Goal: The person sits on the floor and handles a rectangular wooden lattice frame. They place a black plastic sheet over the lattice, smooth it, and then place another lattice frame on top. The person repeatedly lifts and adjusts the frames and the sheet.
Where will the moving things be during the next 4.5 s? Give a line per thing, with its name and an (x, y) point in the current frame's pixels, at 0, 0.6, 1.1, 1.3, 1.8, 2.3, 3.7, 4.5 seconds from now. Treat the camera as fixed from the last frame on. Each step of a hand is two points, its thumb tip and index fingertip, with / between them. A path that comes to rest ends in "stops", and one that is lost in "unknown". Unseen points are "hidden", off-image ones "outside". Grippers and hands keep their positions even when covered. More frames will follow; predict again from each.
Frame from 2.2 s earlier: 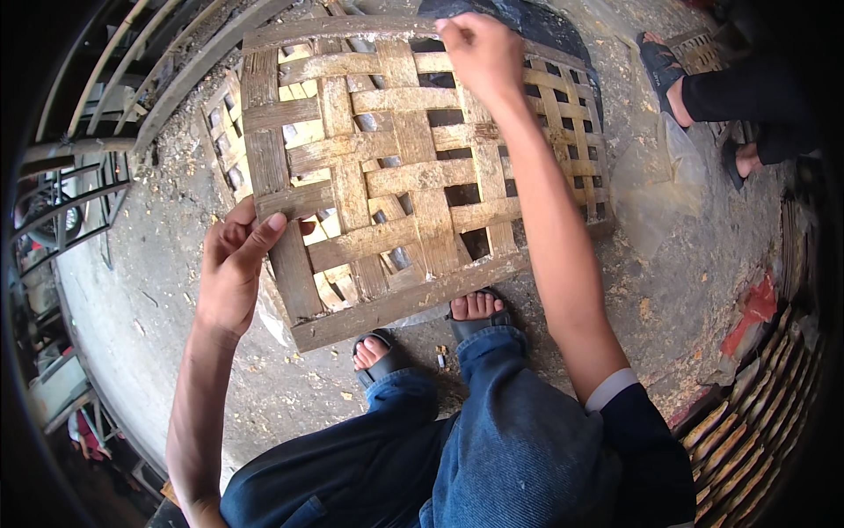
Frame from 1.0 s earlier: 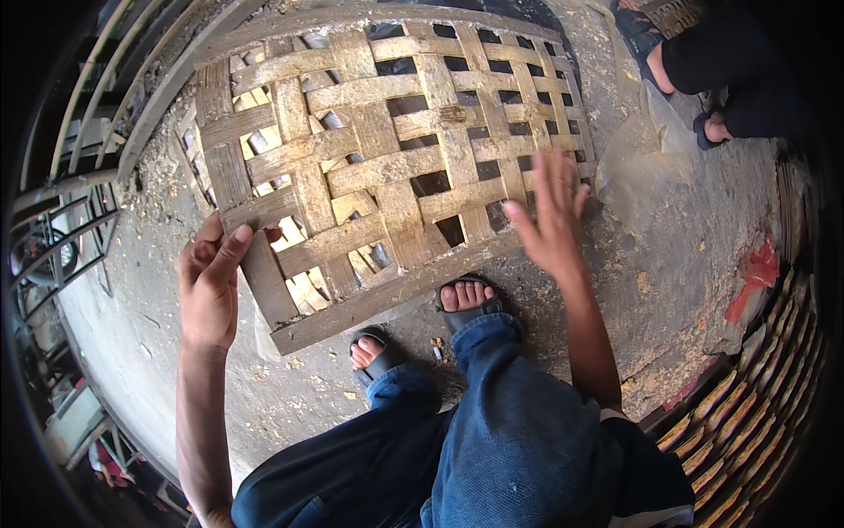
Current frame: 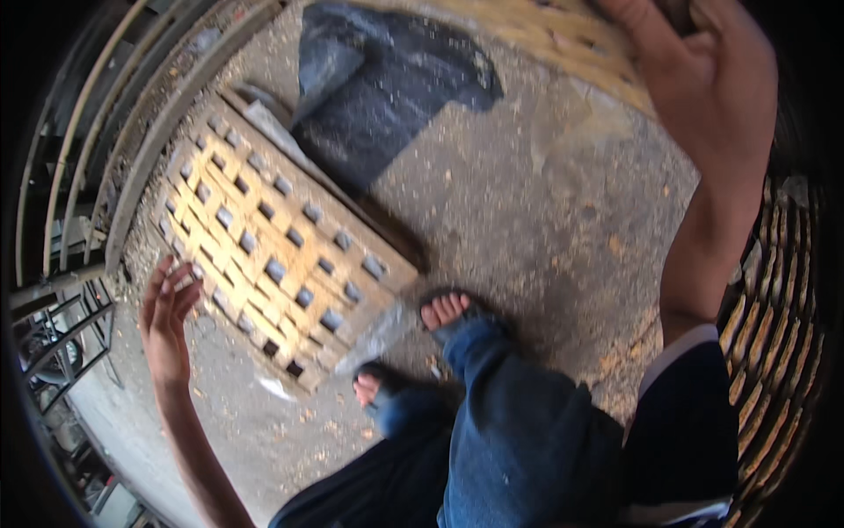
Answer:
woven bamboo lattice frame: (567, 33) (538, 22) (571, 151) (550, 159) (541, 162) stops
rectangular black plastic sheet: (376, 92) (376, 92) (376, 92) (376, 92) (357, 84) (248, 164) (258, 257) (247, 251)
left hand: (165, 289)/(172, 263) (161, 278)/(165, 254) (259, 194)/(253, 156) (307, 157)/(308, 124) (287, 97)/(283, 76) (152, 265)/(116, 225) (206, 316)/(180, 308) (211, 307)/(175, 297)
right hand: outside (613, 67)/(598, 27) (549, 184)/(544, 137) (518, 211)/(516, 169) (478, 197)/(488, 154) (353, 146)/(358, 121) (288, 155)/(290, 148) (282, 155)/(280, 136)

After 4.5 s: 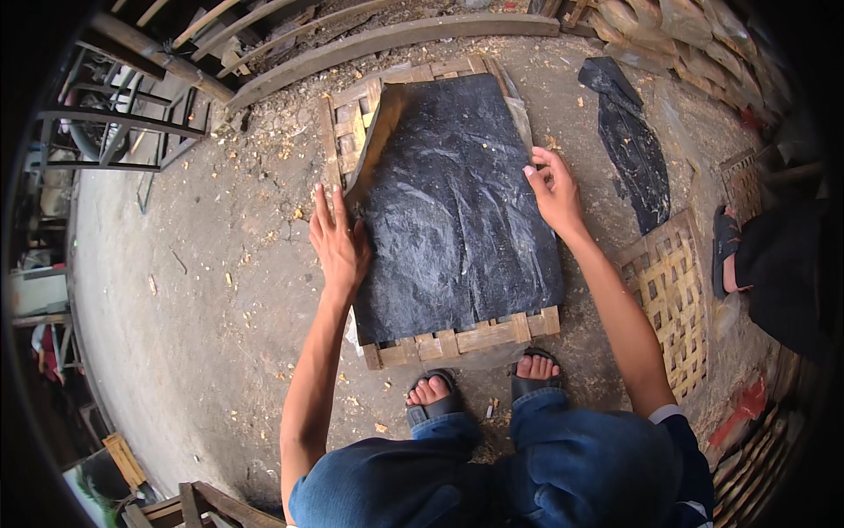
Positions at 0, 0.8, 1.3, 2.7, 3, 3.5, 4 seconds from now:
woven bamboo lattice frame: (662, 306) (667, 312) (649, 277) (687, 257) (650, 199) (489, 208) (449, 216)
rectangular black plastic sheet: (451, 211) (471, 212) (456, 212) (456, 212) (456, 212) (380, 228) (393, 231)
left hand: (356, 224)/(336, 186) (354, 210)/(339, 181) (357, 215)/(338, 189) (350, 264)/(339, 235) (434, 278)/(410, 231) (404, 320)/(397, 313) (336, 310)/(362, 301)
right hand: (528, 167)/(533, 151) (618, 320)/(634, 311) (601, 249)/(614, 247) (693, 246)/(716, 232) (666, 120)/(709, 166) (458, 155)/(500, 154) (412, 162)/(454, 160)

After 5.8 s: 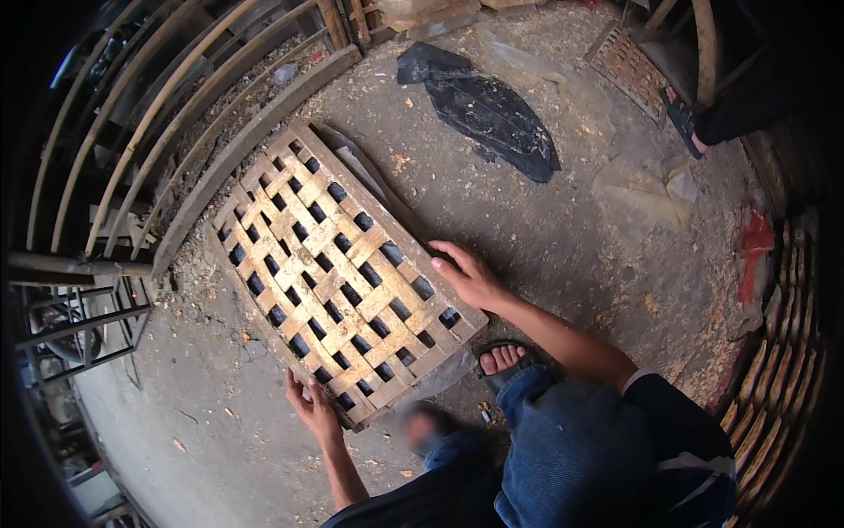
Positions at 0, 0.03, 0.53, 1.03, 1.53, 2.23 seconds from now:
woven bamboo lattice frame: (330, 271) (330, 271) (337, 269) (346, 261) stops
left hand: (306, 384)/(288, 373) (302, 384)/(285, 373) (302, 375)/(288, 360) (265, 369)/(263, 346) (250, 377)/(240, 317) (216, 371)/(253, 317)
right hand: (434, 263)/(432, 245) (434, 263)/(431, 244) (421, 272)/(420, 242) (341, 381)/(309, 338) (293, 345)/(304, 329) (297, 328)/(274, 265)

